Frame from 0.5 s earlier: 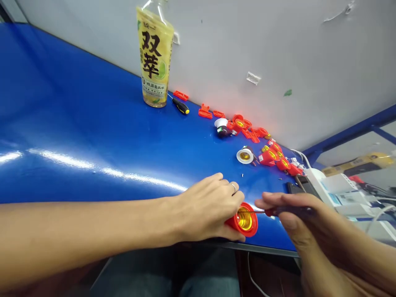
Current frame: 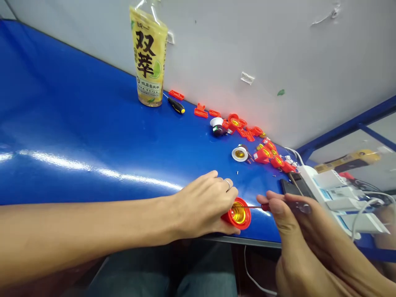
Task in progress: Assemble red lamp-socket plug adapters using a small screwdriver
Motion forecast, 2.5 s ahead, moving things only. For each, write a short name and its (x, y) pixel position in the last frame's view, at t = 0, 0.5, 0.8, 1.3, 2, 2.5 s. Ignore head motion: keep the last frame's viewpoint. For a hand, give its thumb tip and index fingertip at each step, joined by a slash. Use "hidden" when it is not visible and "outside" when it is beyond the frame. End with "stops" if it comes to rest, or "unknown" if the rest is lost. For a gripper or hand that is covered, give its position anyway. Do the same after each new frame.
red lamp-socket plug adapter: (238, 214) (239, 214) (238, 211) (237, 208) (232, 175) (240, 173)
screwdriver with clear and red handle: (268, 188) (269, 174) (269, 167) (265, 166) (301, 176) (317, 187)
tiny metal screw: (238, 172) (238, 172) (238, 172) (238, 173) (253, 173) (257, 175)
left hand: (237, 234)/(224, 206) (238, 232)/(226, 206) (240, 228)/(231, 202) (243, 224)/(238, 197) (242, 190)/(243, 173) (245, 185)/(242, 171)

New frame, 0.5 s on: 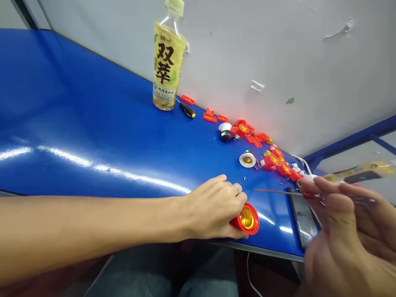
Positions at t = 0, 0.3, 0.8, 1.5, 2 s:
red lamp-socket plug adapter: (246, 219) (246, 216) (245, 213) (241, 179) (249, 178)
screwdriver with clear and red handle: (278, 180) (279, 173) (274, 172) (312, 184) (329, 196)
tiny metal screw: (245, 178) (245, 178) (246, 177) (262, 178) (267, 180)
left hand: (245, 237)/(233, 209) (248, 233)/(239, 206) (250, 228)/(246, 202) (251, 195)/(252, 178) (254, 190)/(251, 176)

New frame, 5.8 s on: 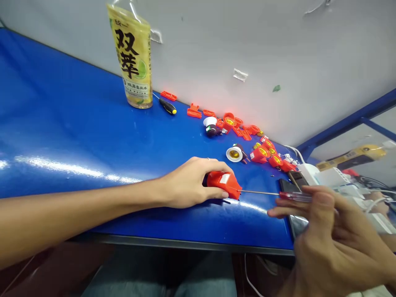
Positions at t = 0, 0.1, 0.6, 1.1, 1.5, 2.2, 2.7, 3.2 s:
screwdriver with clear and red handle: (286, 196) (283, 196) (283, 202) (282, 207) (282, 205) (283, 205) (280, 208) (280, 214)
right hand: (311, 188)/(303, 185) (326, 199)/(309, 188) unknown

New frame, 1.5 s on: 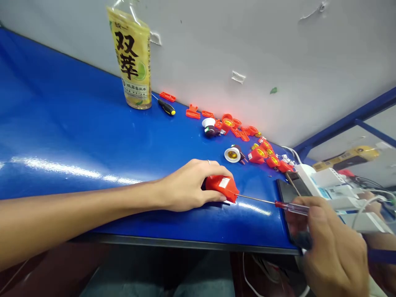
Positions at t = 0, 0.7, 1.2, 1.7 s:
screwdriver with clear and red handle: (280, 205) (280, 204) (278, 208) (277, 213)
right hand: (316, 208)/(291, 216) (301, 200)/(307, 192) (301, 223)/(296, 206) (308, 214)/(294, 241)

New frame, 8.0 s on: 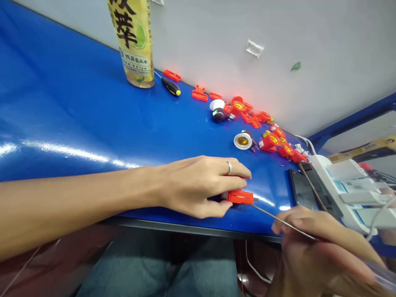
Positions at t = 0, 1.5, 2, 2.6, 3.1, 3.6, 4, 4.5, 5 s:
screwdriver with clear and red handle: hidden hidden (308, 221) (305, 221) (306, 214) (307, 207) (301, 204) (300, 197) hidden
left hand: (229, 198)/(243, 198) (233, 204)/(245, 194) (233, 203)/(245, 192) (233, 202)/(244, 194) (232, 202)/(245, 194) (234, 204)/(245, 193) (231, 202)/(244, 189) (232, 202)/(245, 190) (234, 198)/(240, 195)

